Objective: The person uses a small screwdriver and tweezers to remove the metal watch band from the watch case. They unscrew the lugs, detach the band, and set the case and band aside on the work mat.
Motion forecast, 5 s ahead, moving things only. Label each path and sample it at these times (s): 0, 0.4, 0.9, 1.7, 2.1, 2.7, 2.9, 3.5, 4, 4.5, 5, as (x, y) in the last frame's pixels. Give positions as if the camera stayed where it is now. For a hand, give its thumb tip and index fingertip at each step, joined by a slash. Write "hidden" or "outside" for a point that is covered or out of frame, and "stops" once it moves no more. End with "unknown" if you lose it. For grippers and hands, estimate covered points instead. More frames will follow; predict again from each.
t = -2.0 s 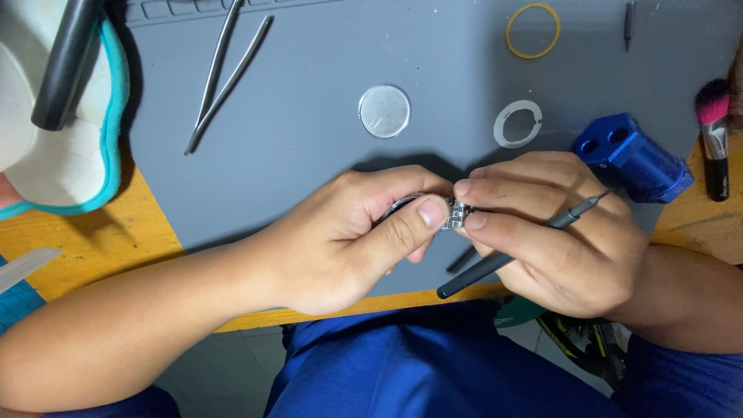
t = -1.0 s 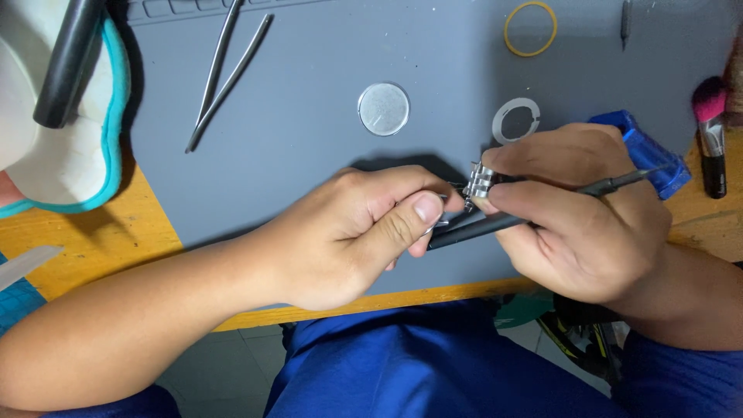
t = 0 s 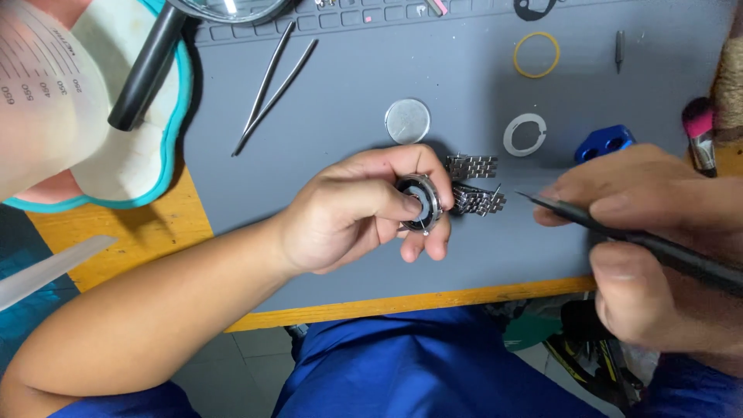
round metal watch case: (418, 202) (410, 217) (407, 214) (414, 221) (429, 206) (435, 222) (437, 226) (432, 225) (426, 223) (437, 210) (444, 190)
dark gray precision screwdriver: (644, 242) (585, 244) (566, 251) (516, 288) (597, 260) (597, 273) (597, 276) (589, 276) (586, 271) (591, 241) (620, 238)
left hand: (412, 209)/(442, 205) (405, 215)/(435, 227) (408, 204)/(434, 221) (421, 212)/(434, 225) (439, 215)/(457, 205) (438, 213)/(463, 197) (438, 212)/(465, 200) (436, 214)/(465, 202) (440, 216)/(461, 201) (445, 219)/(465, 205) (416, 179)/(436, 234)
right hand: (619, 240)/(616, 212) (506, 247)/(492, 199) (501, 249)/(490, 209) (479, 252)/(467, 246) (542, 254)/(539, 230) (551, 272)/(536, 242) (550, 272)/(535, 242) (546, 271)/(534, 251) (543, 273)/(527, 243) (551, 257)/(520, 223) (605, 247)/(598, 197)

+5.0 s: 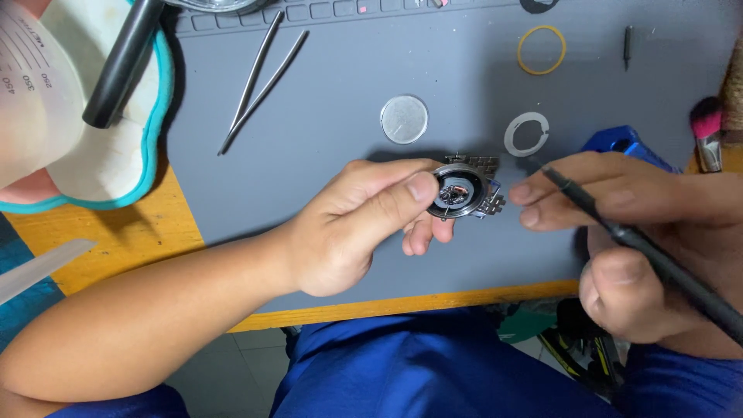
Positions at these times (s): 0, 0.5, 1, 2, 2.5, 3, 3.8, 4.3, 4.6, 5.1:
round metal watch case: (455, 192) (449, 175) (459, 184) (491, 218) (496, 223) (480, 220) stops
dark gray precision screwdriver: (644, 246) (609, 292) (632, 254) (600, 229) (580, 232) (566, 241) (572, 237) (559, 238) (579, 236) (565, 243)
left hand: (427, 180)/(444, 237) (417, 175)/(469, 181) (436, 178)/(476, 177) (474, 227)/(485, 204) (482, 234)/(491, 214) (482, 228)/(492, 228) (480, 229)/(486, 218) (473, 220)/(474, 241) (480, 230)/(483, 223) (476, 227)/(478, 224)
right hand: (627, 255)/(620, 202) (525, 259)/(520, 228) (573, 210)/(550, 223) (514, 229)/(545, 196) (513, 215)/(535, 213) (511, 218)/(520, 222) (504, 224)/(525, 204) (508, 206)/(518, 219) (510, 232)/(530, 209) (510, 226)/(530, 236)

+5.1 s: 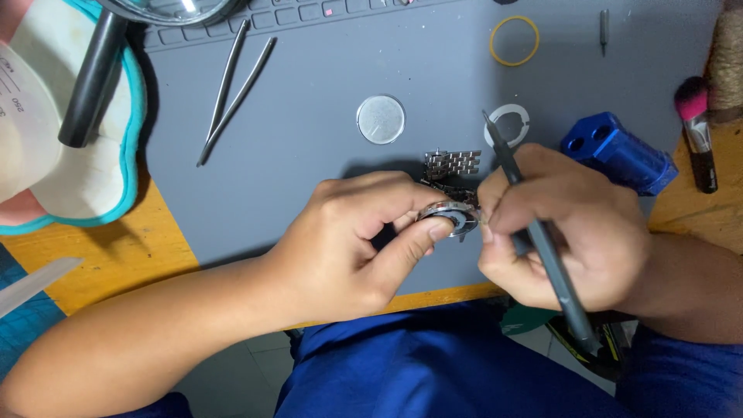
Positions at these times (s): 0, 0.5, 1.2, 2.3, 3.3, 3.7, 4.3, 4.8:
round metal watch case: (448, 218) (412, 197) (406, 194) (404, 201) (398, 189) (396, 188) (401, 180) (404, 176)
dark gray precision screwdriver: (541, 235) (586, 276) (541, 275) (524, 282) (486, 282) (485, 286) (552, 274) (525, 184)
left hand: (444, 224)/(448, 221) (423, 206)/(443, 175) (417, 202)/(443, 194) (418, 199)/(440, 206) (414, 188)/(429, 203) (415, 184)/(427, 201) (409, 184)/(430, 180) (407, 188)/(427, 179)
right hand: (487, 220)/(506, 230) (558, 303)/(518, 191) (486, 246)/(477, 217) (463, 230)/(457, 217) (441, 213)/(435, 205) (432, 212)/(430, 207) (481, 211)/(471, 198) (566, 173)/(513, 142)

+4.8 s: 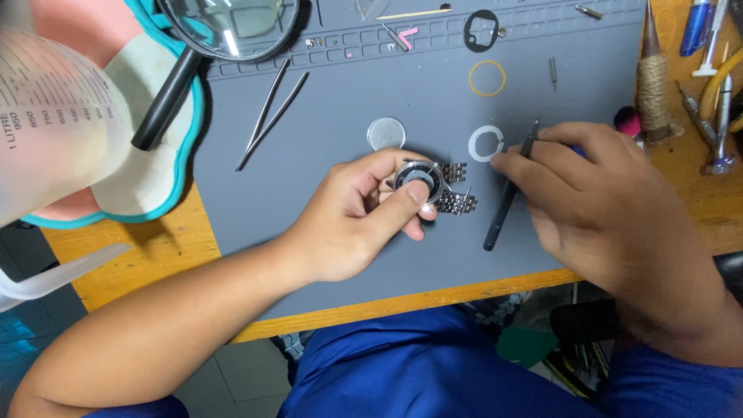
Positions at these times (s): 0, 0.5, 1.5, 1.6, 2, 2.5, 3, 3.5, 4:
round metal watch case: (418, 182) (422, 198) (427, 220) (426, 219) (428, 219) (436, 228) (437, 228) (441, 228) (443, 229)
dark gray precision screwdriver: (511, 188) (527, 151) stops
left hand: (421, 190)/(435, 186) (428, 206)/(435, 214) (437, 226)/(431, 235) (433, 223)/(426, 238) (436, 223)/(430, 235) (443, 236)/(437, 235) (441, 224)/(428, 250) (441, 227)/(435, 249) (457, 272)/(454, 190)
right hand: (542, 184)/(500, 160) (733, 111)/outside (455, 215)/(470, 227) (458, 220)/(466, 224) (460, 214)/(466, 212) (465, 221)/(461, 213) (469, 218)/(478, 239) (468, 228)/(485, 232) (471, 224)/(494, 217)

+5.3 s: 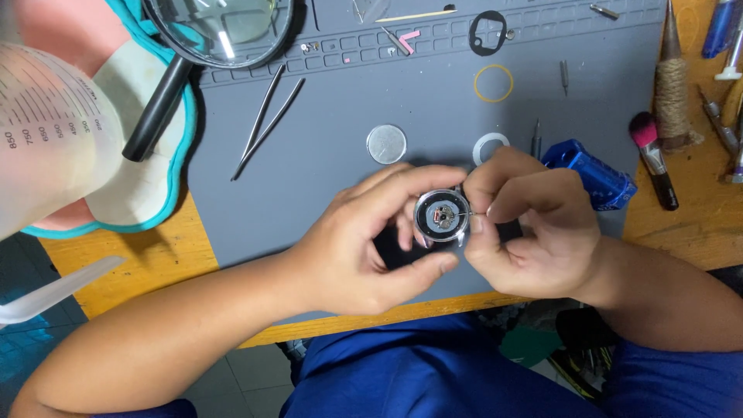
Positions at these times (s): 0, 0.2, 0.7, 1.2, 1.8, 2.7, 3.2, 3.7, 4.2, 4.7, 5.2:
round metal watch case: (441, 216) (435, 219) (432, 218) (436, 217) (449, 230) (461, 291) (439, 196) (454, 222) (449, 221) (452, 219) (457, 227)
metal tweezers: (265, 123) (265, 123) (265, 123) (265, 123) (265, 123) (280, 172) (637, 126) (595, 187) (599, 204) (604, 206) (608, 228)
left hand: (448, 260)/(456, 176) (439, 225)/(446, 236) (436, 218)/(436, 242) (439, 220)/(438, 234) (451, 238)/(444, 244) (472, 300)/(460, 301) (442, 204)/(455, 194) (460, 232)/(469, 221) (452, 228)/(467, 213) (452, 227)/(470, 212) (464, 233)/(463, 231)
right hand: (470, 217)/(505, 232) (458, 219)/(496, 234) (458, 221)/(502, 240) (463, 219)/(493, 222) (593, 254)/(600, 236) (282, 151)/(310, 169) (567, 195)/(587, 142) (530, 217)/(540, 189) (524, 217)/(543, 199) (519, 216)/(544, 197) (517, 206)/(541, 198)

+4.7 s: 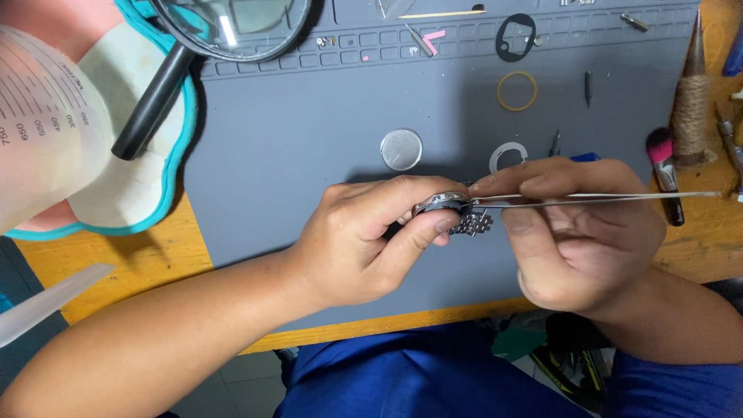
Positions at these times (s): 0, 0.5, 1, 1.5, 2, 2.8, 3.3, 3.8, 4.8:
round metal watch case: (443, 206) (447, 214) (430, 194) (434, 201) (441, 202) (427, 196) (425, 188) (423, 203) (422, 203)
metal tweezers: (592, 199) (595, 220) (566, 235) (555, 247) (555, 254) (524, 248) (512, 237) (651, 190) (563, 220)
left hand: (443, 213)/(462, 199) (455, 220)/(454, 219) (438, 204)/(437, 207) (437, 208)/(443, 206) (441, 213)/(448, 195) (432, 202)/(426, 204) (427, 194)/(422, 205) (427, 212)/(423, 216) (424, 209)/(429, 219)
right hand: (510, 206)/(535, 186) (507, 196)/(533, 186) (485, 213)/(501, 197) (486, 225)/(505, 205) (479, 226)/(498, 206) (448, 196)/(489, 205) (449, 196)/(479, 196) (588, 120)/(605, 142) (503, 222)/(505, 204)

